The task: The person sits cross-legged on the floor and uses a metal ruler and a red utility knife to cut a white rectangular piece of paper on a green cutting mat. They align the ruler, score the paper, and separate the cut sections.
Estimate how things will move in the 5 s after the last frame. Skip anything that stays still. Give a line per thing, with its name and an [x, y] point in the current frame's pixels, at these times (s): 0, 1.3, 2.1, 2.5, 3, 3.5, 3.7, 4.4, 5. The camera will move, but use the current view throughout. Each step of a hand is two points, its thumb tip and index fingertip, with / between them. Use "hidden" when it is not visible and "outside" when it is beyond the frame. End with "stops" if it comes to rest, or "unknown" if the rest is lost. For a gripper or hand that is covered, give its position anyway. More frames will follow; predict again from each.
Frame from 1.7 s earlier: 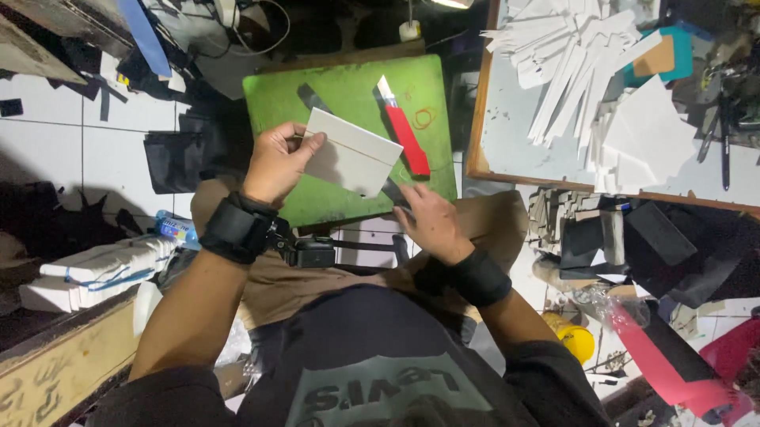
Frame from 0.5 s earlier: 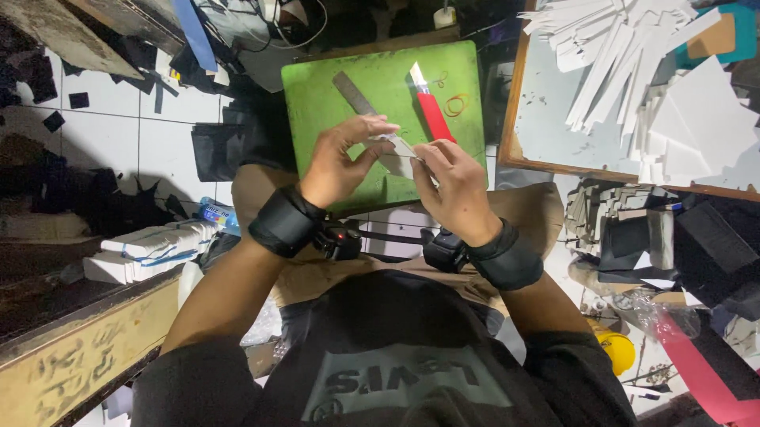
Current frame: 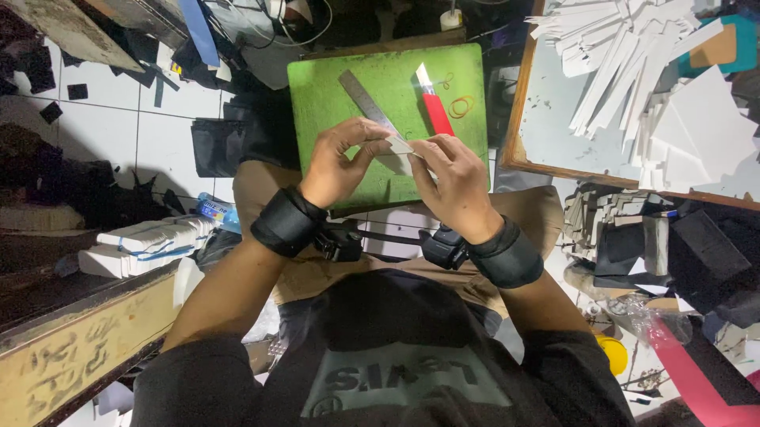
white paper stack with rubber band: [393, 151] [368, 147] [344, 139] stops
metal ruler: [387, 133] [387, 133] [382, 122] [382, 132] [382, 135] [382, 132] [379, 131] [340, 144] [341, 141]
left hand: [385, 145]/[388, 134] [333, 131]/[334, 129] [309, 128]/[308, 127] [312, 131]/[306, 130] [332, 146]/[310, 124] [347, 163]/[326, 122] [347, 164]/[324, 119] [351, 171]/[323, 115] [351, 169]/[327, 113]
right hand: [413, 159]/[411, 144] [421, 163]/[429, 132] [428, 184]/[431, 176] [420, 193]/[425, 178] [424, 214]/[419, 168] [420, 216]/[423, 171] [417, 209]/[421, 170] [380, 222]/[377, 175] [384, 223]/[379, 180]

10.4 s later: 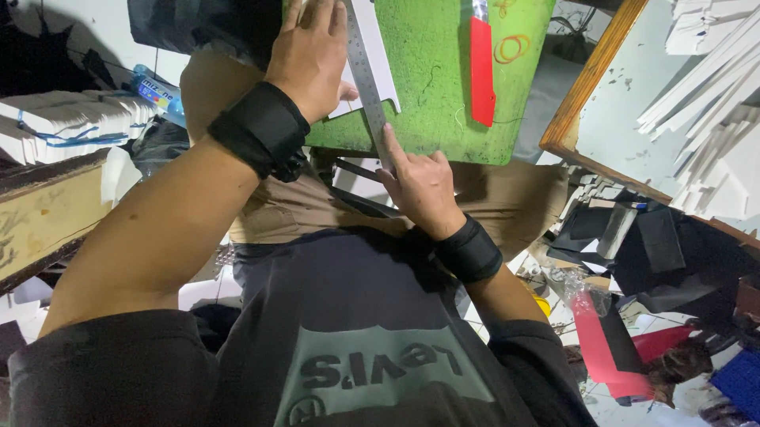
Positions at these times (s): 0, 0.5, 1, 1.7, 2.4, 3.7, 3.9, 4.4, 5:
red utility knife: [481, 56] [481, 56] [481, 56] [481, 56] [481, 56] [380, 38] [371, 31] [368, 29] [402, 133]
left hand: [356, 91]/[338, 0] [357, 96]/[340, 1] [357, 95]/[340, 3] [361, 97]/[338, 3] [360, 102]/[333, 18] [361, 103]/[340, 9] [365, 103]/[341, 6] [364, 95]/[354, 12] [365, 93]/[338, 14]
right hand: [383, 175]/[387, 125] [384, 175]/[388, 126] [383, 176]/[387, 127] [382, 177]/[386, 127] [421, 139]/[441, 96] [392, 75]/[392, 21] [386, 67]/[384, 10] [391, 71]/[379, 7] [421, 174]/[407, 125]

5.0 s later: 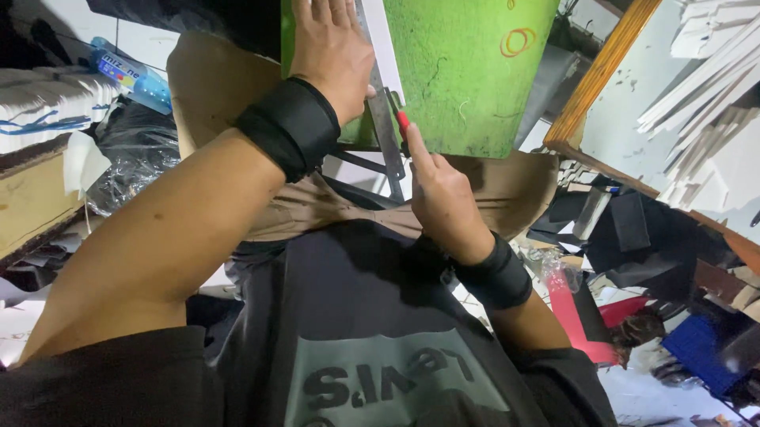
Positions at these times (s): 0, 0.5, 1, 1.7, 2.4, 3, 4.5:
red utility knife: [407, 133] [427, 109] [416, 73] [381, 27] [424, 122] [384, 18] [392, 53]
left hand: [365, 86]/outside [361, 91]/outside [362, 91]/outside [366, 90]/outside stops
right hand: [424, 175]/[413, 124] [438, 146]/[439, 92] [424, 114]/[430, 58] [394, 69]/[386, 4] [440, 161]/[428, 100] [397, 59]/outside [402, 95]/[400, 33]

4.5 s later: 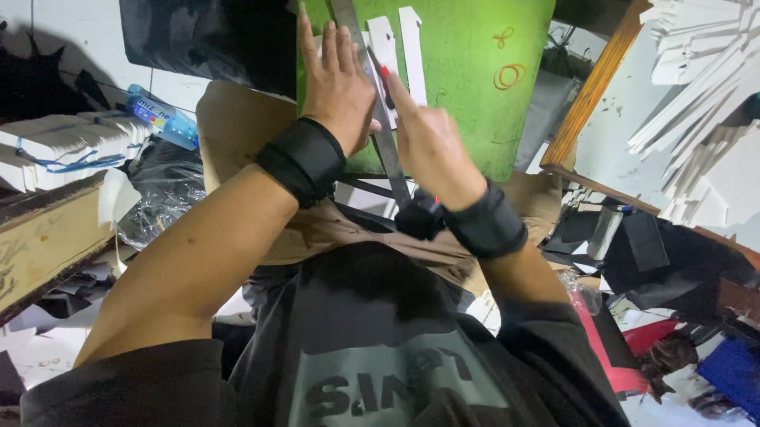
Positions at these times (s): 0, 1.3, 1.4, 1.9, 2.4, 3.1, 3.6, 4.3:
white paper stack with rubber band: [368, 85] [368, 85] [368, 85] [368, 85] [368, 85] [368, 85] [353, 93] [337, 90]
red utility knife: [388, 87] [387, 77] [400, 109] [429, 146] [388, 66] [471, 131] [477, 98] [481, 108]
left hand: [373, 124]/[353, 40] [374, 125]/[365, 43] [374, 121]/[354, 38] [375, 124]/[356, 37] [378, 127]/[363, 42] [385, 119]/[354, 32] [353, 88]/[324, 25] [321, 84]/[294, 71]
right hand: [400, 122]/[395, 69] [403, 117]/[395, 58] [411, 145]/[405, 92] [440, 182]/[437, 128] [399, 109]/[395, 47] [464, 170]/[478, 122] [466, 144]/[475, 88] [407, 131]/[433, 87]

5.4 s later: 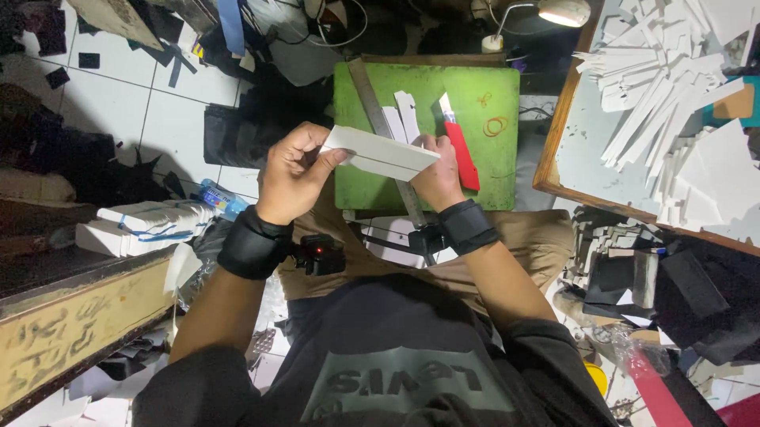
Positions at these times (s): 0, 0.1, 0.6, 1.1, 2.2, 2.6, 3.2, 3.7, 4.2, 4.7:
white paper stack with rubber band: [380, 154] [378, 151] [364, 144] [362, 143] [357, 148] [353, 151] [352, 152] [376, 153] [382, 150] [384, 146]
bunch of white paper strips: [405, 125] [404, 124] [408, 121] [408, 122] [408, 127] [399, 128] [460, 124] [649, 117] [652, 112] [645, 102]
left hand: [344, 153]/[341, 148] [342, 150]/[340, 144] [328, 144]/[327, 144] [328, 144]/[327, 144] [324, 148]/[320, 148] [321, 152]/[314, 156] [320, 153]/[317, 153] [342, 153]/[340, 150] [345, 153]/[344, 146] [345, 147]/[344, 142]
right hand: [409, 162]/[412, 152] [409, 159]/[417, 146] [419, 159]/[430, 143] [416, 160]/[425, 147] [413, 160]/[425, 145] [405, 160]/[415, 150] [452, 163]/[463, 153] [610, 149]/[648, 128] [622, 152]/[660, 135] [427, 164]/[434, 150]

